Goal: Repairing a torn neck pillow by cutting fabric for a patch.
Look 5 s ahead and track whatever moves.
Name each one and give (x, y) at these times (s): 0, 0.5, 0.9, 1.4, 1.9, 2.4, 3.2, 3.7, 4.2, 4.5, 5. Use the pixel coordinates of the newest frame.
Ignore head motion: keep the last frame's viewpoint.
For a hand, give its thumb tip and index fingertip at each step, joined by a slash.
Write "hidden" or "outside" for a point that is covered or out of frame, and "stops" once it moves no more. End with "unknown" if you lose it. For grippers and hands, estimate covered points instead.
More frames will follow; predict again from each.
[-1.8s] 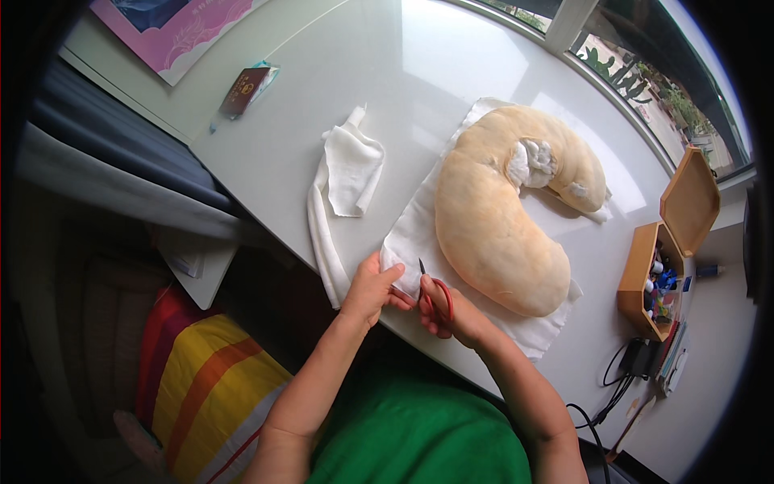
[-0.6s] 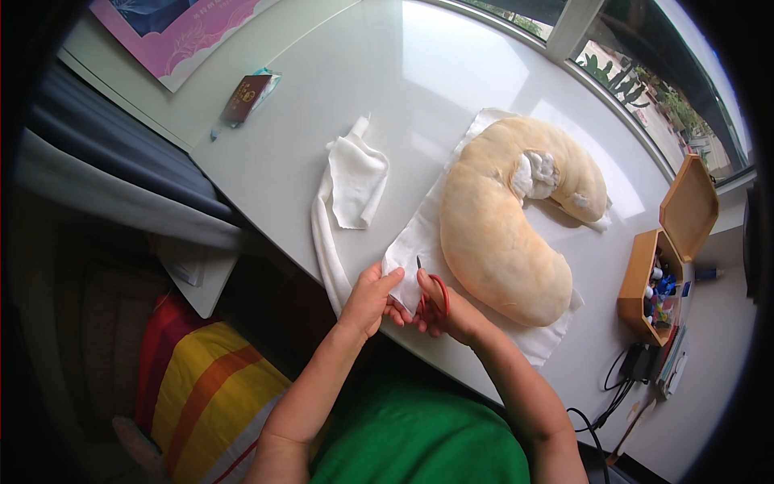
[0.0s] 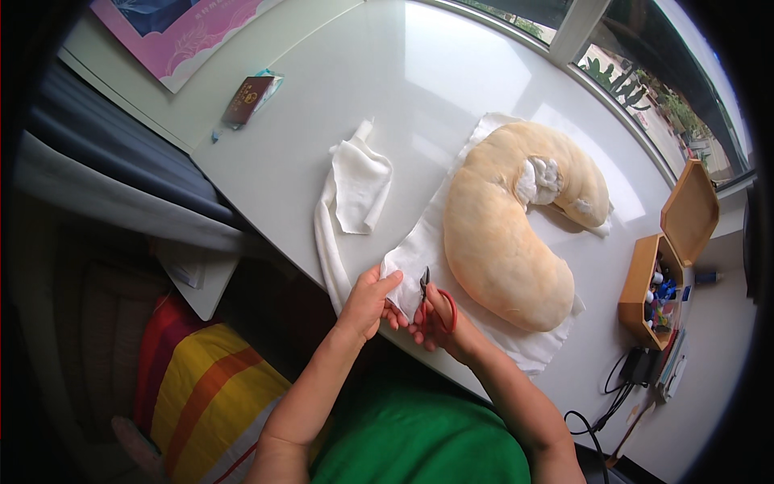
red-handled scissors: (432, 301) (430, 285) (430, 286) (427, 273) (429, 266) (428, 263) (425, 247) (421, 250) (527, 341) (576, 360) (587, 345)
large white fabric sheet: (426, 252) (429, 246) (431, 245) (435, 240) (438, 232) (440, 230) (442, 226) (468, 321) stops
triangular white fabric offcut: hidden hidden hidden hidden hidden hidden (386, 286) (373, 284) (373, 172) (351, 153) (390, 171)
left hand: (400, 270)/(408, 270) (402, 272)/(411, 274) (400, 274)/(409, 275) (400, 276)/(410, 277) (397, 274)/(407, 276) (394, 277)/(404, 276) (384, 286)/(394, 285) (374, 282)/(381, 284) (370, 204)/(365, 188) (337, 172)/(340, 154) (479, 326)/(488, 311)
right hand: (431, 284)/(416, 320) (427, 266)/(412, 303) (428, 267)/(415, 302) (426, 254)/(415, 296) (426, 246)/(410, 289) (425, 244)/(418, 278) (422, 228)/(413, 265) (416, 234)/(415, 269) (513, 341)/(504, 353) (565, 360)/(568, 365) (581, 348)/(585, 348)

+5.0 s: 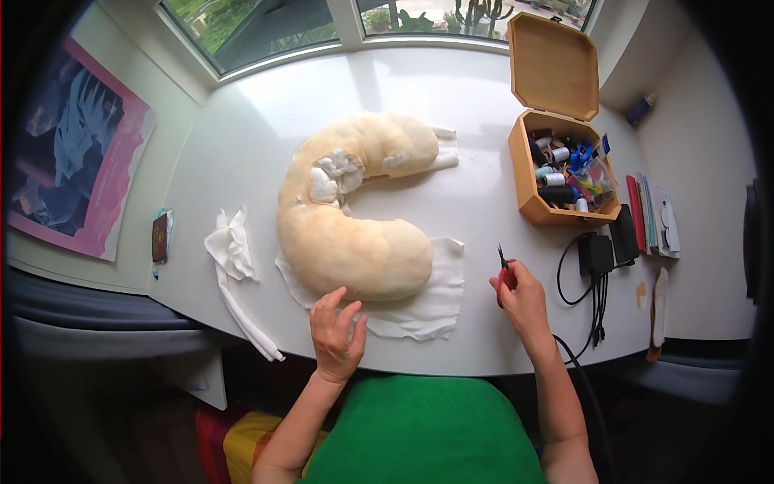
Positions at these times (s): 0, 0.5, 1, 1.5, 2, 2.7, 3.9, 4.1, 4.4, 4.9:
red-handled scissors: (504, 272) (461, 233) (458, 230) (464, 231) (455, 235) (428, 246) (489, 311) (488, 321) (484, 321) (481, 316)
large white fabric sheet: (426, 309) (426, 309) (426, 309) (434, 294) (438, 297) (435, 314) (440, 305) stops
left hand: (358, 314)/(351, 300) (427, 294)/(412, 243) (396, 286)/(401, 244) (399, 312)/(411, 275) (402, 314)/(414, 276) (414, 307)/(409, 274) (436, 369)/(437, 362) (435, 364)/(436, 357) (421, 333)/(423, 325) (441, 252)/(447, 231)
right hand: (497, 278)/(505, 275) (462, 244)/(468, 236) (461, 239)/(465, 234) (457, 239)/(466, 236) (440, 244)/(452, 241) (410, 258)/(420, 258) (476, 317)/(479, 322) (477, 323)/(473, 330) (473, 324)/(472, 329) (473, 323)/(485, 319)

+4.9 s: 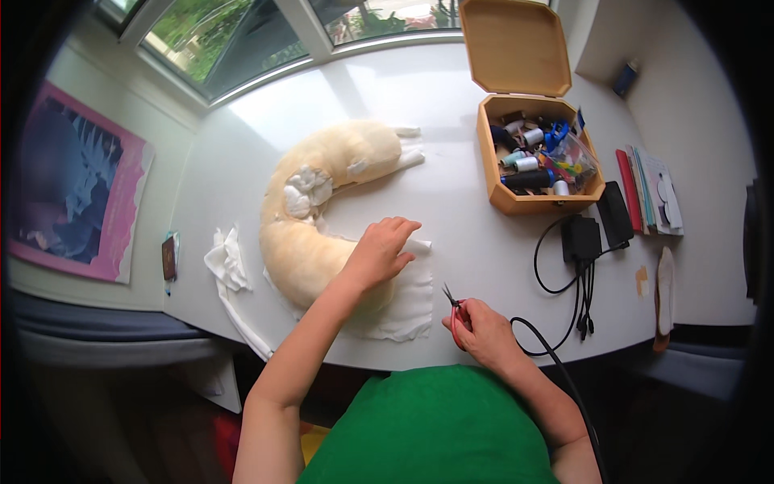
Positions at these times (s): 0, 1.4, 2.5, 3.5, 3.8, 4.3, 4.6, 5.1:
red-handled scissors: (456, 312) (445, 287) (446, 276) (439, 268) (432, 265) stops
left hand: (409, 252)/(414, 231) (430, 241)/(427, 245) (430, 238)/(429, 242) (429, 233)/(429, 237) (428, 230)/(427, 234) stops
right hand: (446, 320)/(462, 315) (432, 291)/(461, 289) (433, 282)/(462, 281) (425, 278)/(456, 271) (416, 277)/(451, 267) stops

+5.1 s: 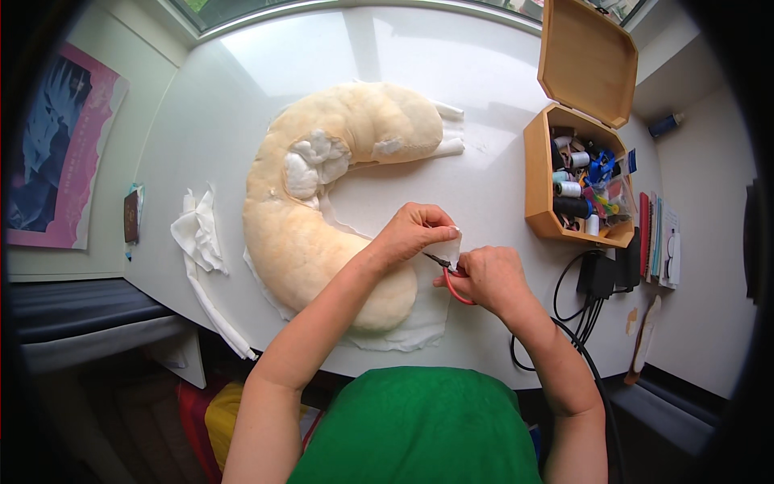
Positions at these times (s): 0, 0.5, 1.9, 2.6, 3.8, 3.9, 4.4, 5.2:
red-handled scissors: (451, 272) (441, 266) (483, 316) (475, 322) (466, 325) stops
large white fabric sheet: (429, 310) (428, 312) (421, 312) (421, 312) (417, 323) stops
small white fabric offcut: hidden (445, 241) (192, 233) hidden hidden hidden hidden hidden
left hand: (456, 233)/(452, 236) (457, 233)/(454, 236) (209, 260)/(205, 256) (420, 340)/(424, 341) (443, 341)/(446, 348) (443, 341)/(445, 349) (443, 342)/(442, 349) (442, 339)/(450, 346)
right hand: (435, 284)/(473, 279) (426, 278)/(463, 277) (474, 325)/(494, 324) (467, 335)/(492, 331) (456, 342)/(486, 331) stops

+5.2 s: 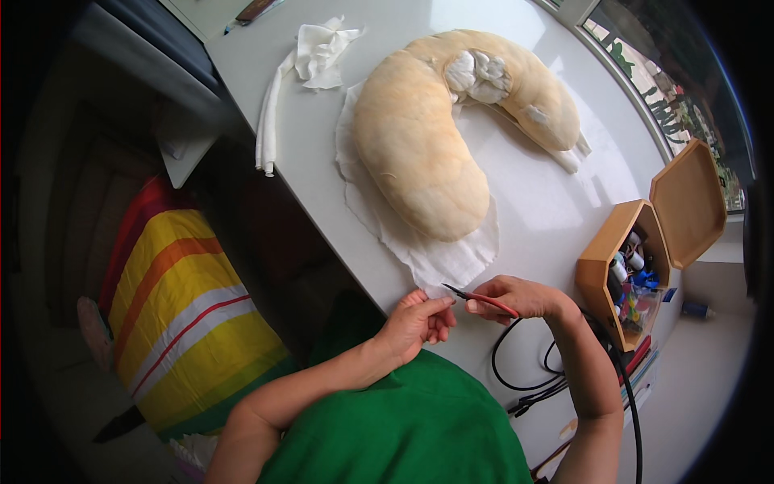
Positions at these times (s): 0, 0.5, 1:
right hand: (462, 305)/(495, 319) (454, 303)/(481, 321) (452, 309)/(479, 317)

